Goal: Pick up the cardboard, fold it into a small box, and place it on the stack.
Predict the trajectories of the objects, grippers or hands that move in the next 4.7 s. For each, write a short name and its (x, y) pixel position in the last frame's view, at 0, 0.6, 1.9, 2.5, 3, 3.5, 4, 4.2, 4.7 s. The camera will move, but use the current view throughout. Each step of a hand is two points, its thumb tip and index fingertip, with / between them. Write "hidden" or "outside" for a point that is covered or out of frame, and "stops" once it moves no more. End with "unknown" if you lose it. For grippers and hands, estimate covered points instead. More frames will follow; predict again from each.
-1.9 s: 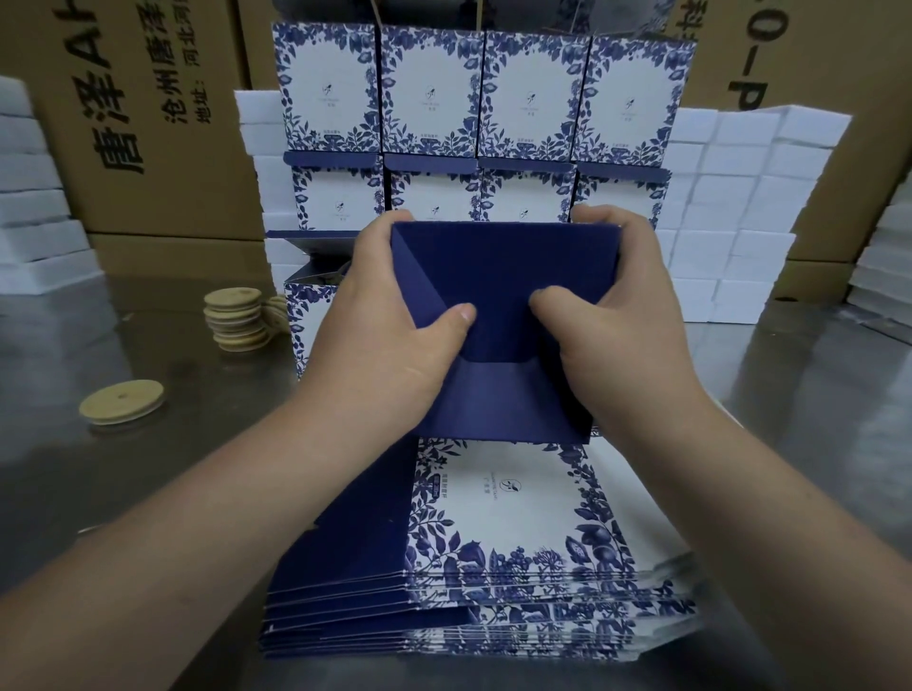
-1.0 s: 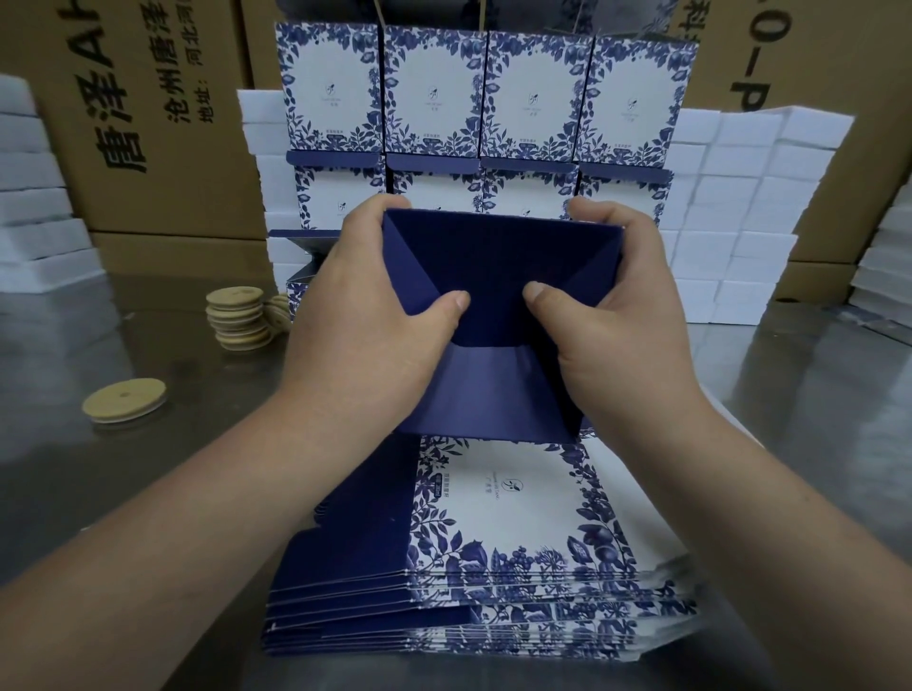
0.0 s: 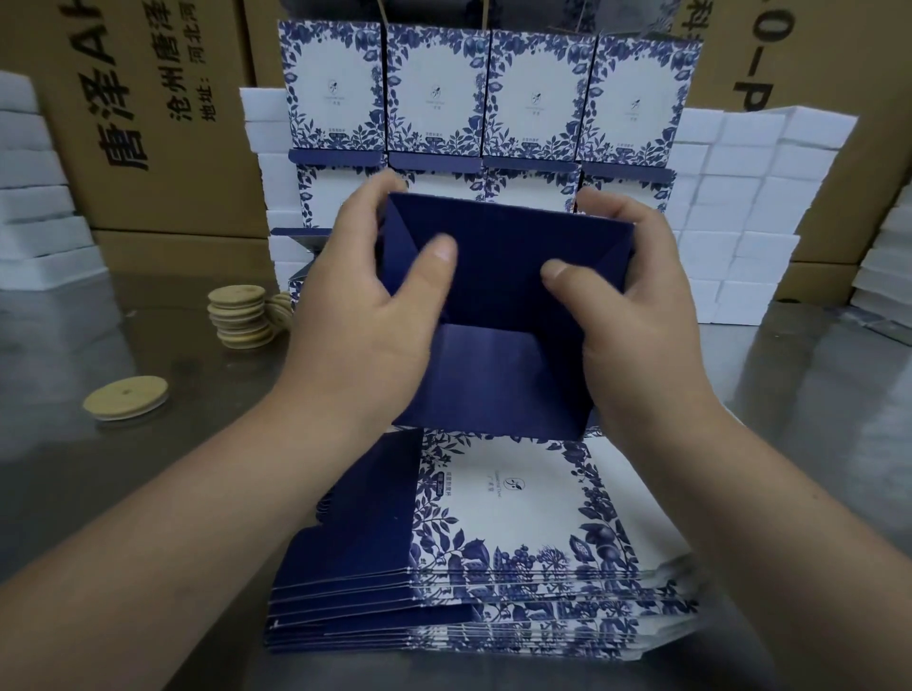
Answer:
blue and white floral box: (502, 313) (502, 314) (498, 343) (502, 365) (499, 373) (498, 374) (497, 378) (497, 378) (498, 386)
left hand: (440, 229)/(410, 168) (399, 240)/(430, 217) (447, 246)/(455, 237) (441, 241)/(432, 300) (446, 280)/(455, 291) (445, 281)/(418, 258) (440, 300)/(463, 278) (436, 298)/(459, 269) (482, 305)/(491, 279)
right hand: (544, 264)/(568, 192) (603, 218)/(556, 196) (528, 278)/(527, 222) (573, 235)/(553, 312) (555, 260)/(555, 295) (551, 278)/(558, 263) (563, 286)/(564, 262) (561, 278)/(551, 273) (485, 320)/(477, 308)

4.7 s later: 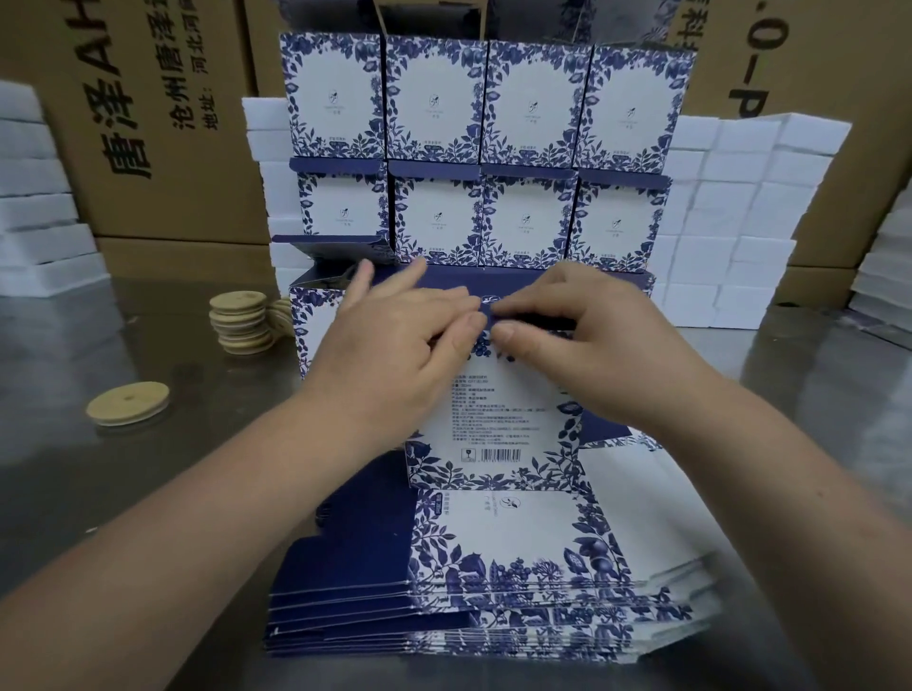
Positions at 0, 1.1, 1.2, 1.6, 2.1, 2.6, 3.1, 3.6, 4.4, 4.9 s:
blue and white floral box: (494, 392) (495, 385) (492, 382) (494, 385) (501, 378) (502, 374) (498, 367) (486, 367) (497, 352) (500, 345)
left hand: (478, 312)/(488, 286) (461, 328)/(473, 280) (445, 321)/(457, 277) (442, 318)/(451, 279) (419, 323)/(433, 265) (418, 318)/(428, 264) (419, 293)/(432, 250) (379, 278)/(386, 275) (427, 308)/(369, 261) (457, 362)/(440, 337)
right hand: (481, 327)/(474, 314) (517, 340)/(510, 315) (531, 345)/(528, 323) (544, 338)/(528, 319) (576, 342)/(558, 319) (614, 242)/(591, 248) (606, 309)/(571, 289) (592, 330)/(554, 306) (542, 343)/(567, 325) (545, 342)/(560, 353)

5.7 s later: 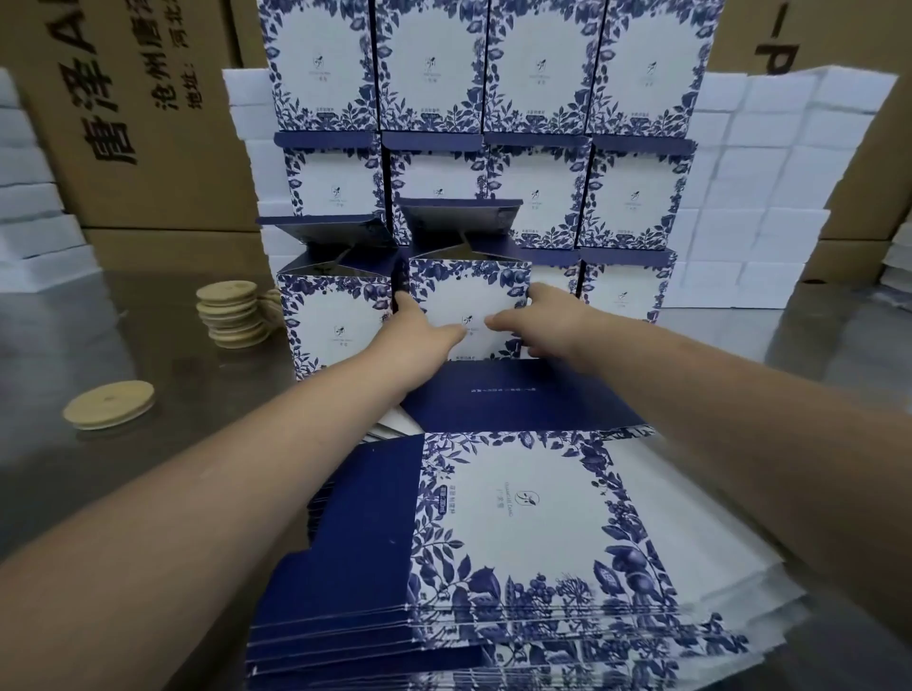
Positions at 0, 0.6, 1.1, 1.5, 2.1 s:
blue and white floral box: (467, 302) (459, 311) (442, 310) stops
left hand: (459, 317)/(394, 279) (366, 291)/(311, 250) (330, 315)/(291, 313) (328, 314)/(288, 315) (361, 282)/(302, 238)
right hand: (480, 315)/(504, 309) (508, 331)/(527, 341) (497, 326)/(509, 334) (492, 327)/(502, 333) (495, 315)/(508, 323)

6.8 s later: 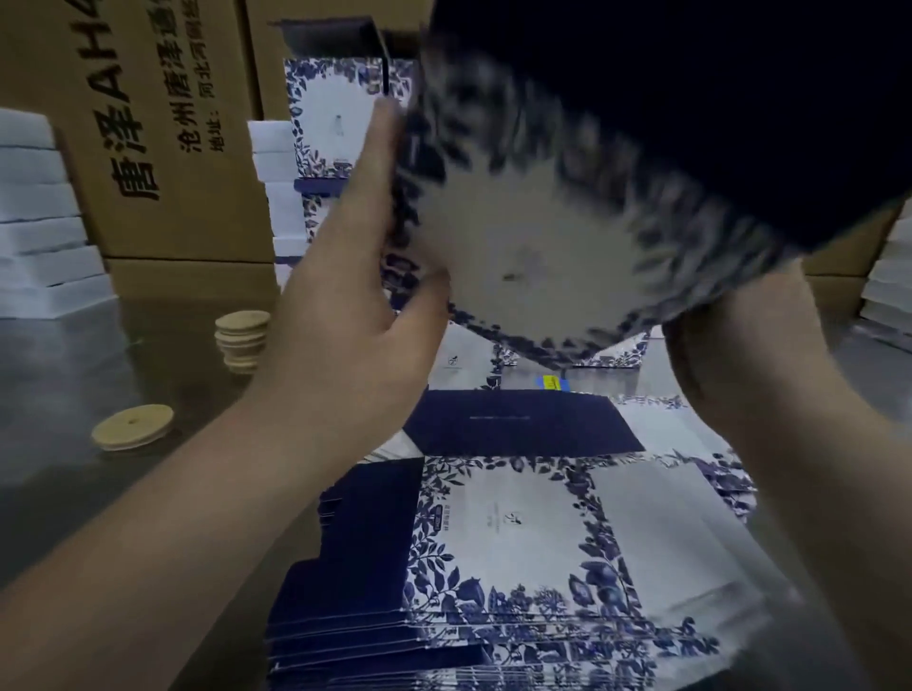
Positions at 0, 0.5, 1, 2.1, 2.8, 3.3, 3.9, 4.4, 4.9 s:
blue and white floral box: (598, 199) (579, 221) (564, 238) (522, 252) (511, 263) (556, 302) (567, 331) (545, 371) (535, 386)
left hand: (450, 259)/(435, 169) (494, 323)/(506, 305) (461, 290)/(468, 232) (427, 271)/(452, 226) (439, 294)/(396, 211) (475, 339)/(453, 263) (499, 355)/(489, 251) (503, 339)/(504, 269) (497, 343)/(525, 265)

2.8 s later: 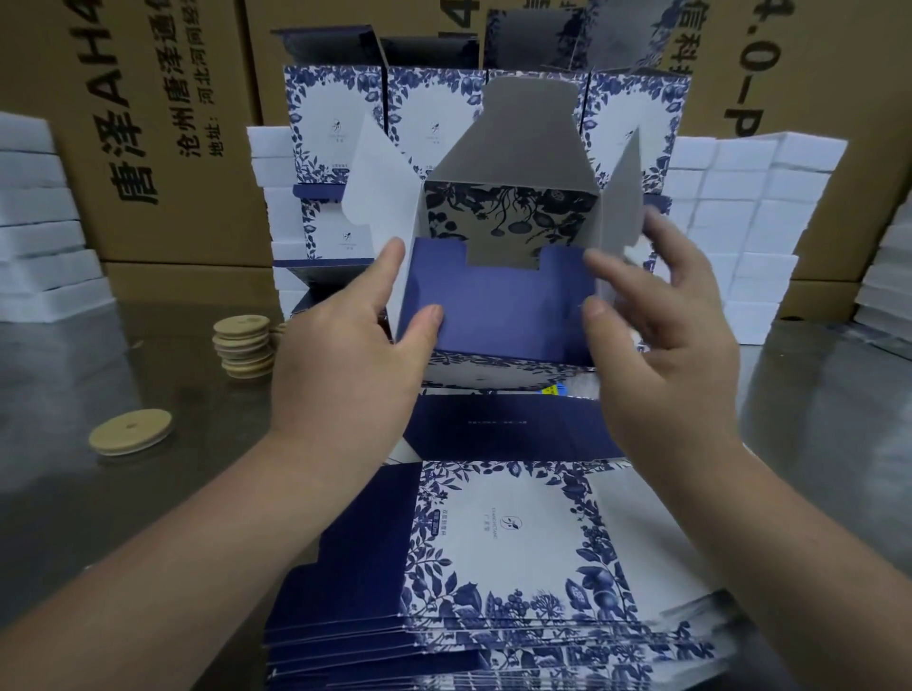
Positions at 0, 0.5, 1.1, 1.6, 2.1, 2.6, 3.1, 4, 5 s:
blue and white floral box: (507, 271) (552, 309) (563, 338) (541, 378) (531, 392) (540, 367) (523, 371) (523, 369) (527, 360)
left hand: (437, 301)/(394, 219) (472, 346)/(450, 271) (496, 361)/(485, 260) (500, 346)/(500, 278) (493, 350)/(521, 274) (489, 339)/(504, 243) (461, 327)/(433, 228) (495, 358)/(493, 306) (488, 345)/(444, 219)
right hand: (591, 289)/(596, 230) (672, 250)/(627, 229) (632, 268)/(646, 163) (602, 301)/(597, 190) (588, 309)/(566, 211) (586, 280)/(591, 190) (580, 313)/(575, 218) (567, 314)/(595, 193) (553, 309)/(588, 249)

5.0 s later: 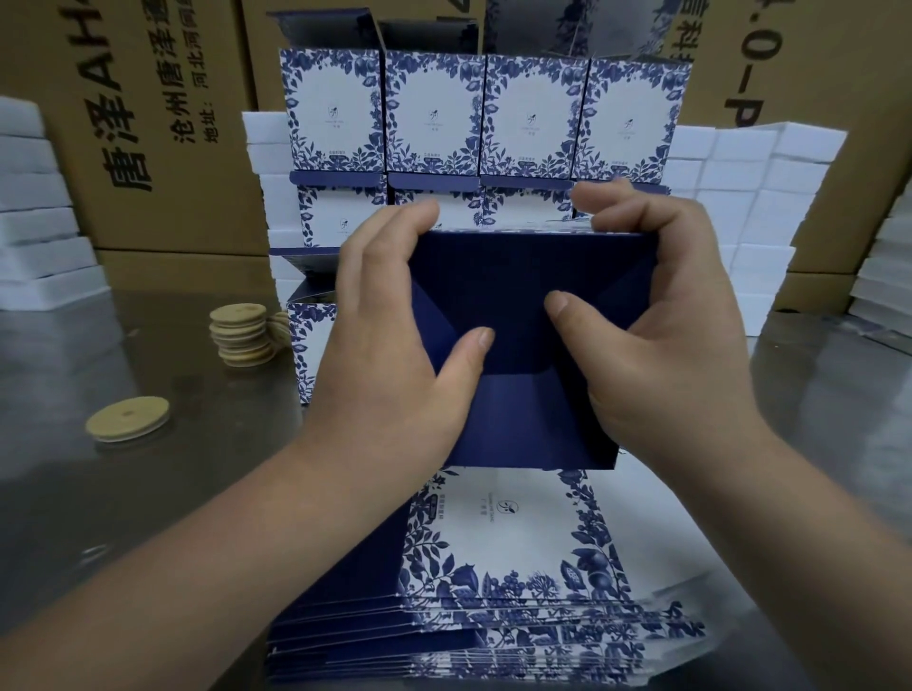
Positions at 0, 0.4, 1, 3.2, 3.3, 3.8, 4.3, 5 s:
blue and white floral box: (524, 345) (523, 346) (519, 343) (540, 323) (540, 310) (512, 346) (500, 389) (501, 405)
left hand: (486, 330)/(443, 203) (477, 328)/(430, 207) (465, 331)/(416, 220) (404, 226)/(478, 196) (408, 237)/(456, 183) (455, 259)/(427, 166) (454, 259)/(483, 282) (433, 294)/(463, 300)
right hand: (551, 294)/(586, 232) (549, 294)/(590, 229) (549, 293)/(593, 230) (675, 191)/(585, 204) (660, 207)/(593, 216) (564, 264)/(566, 166) (572, 279)/(509, 330) (554, 289)/(542, 321)

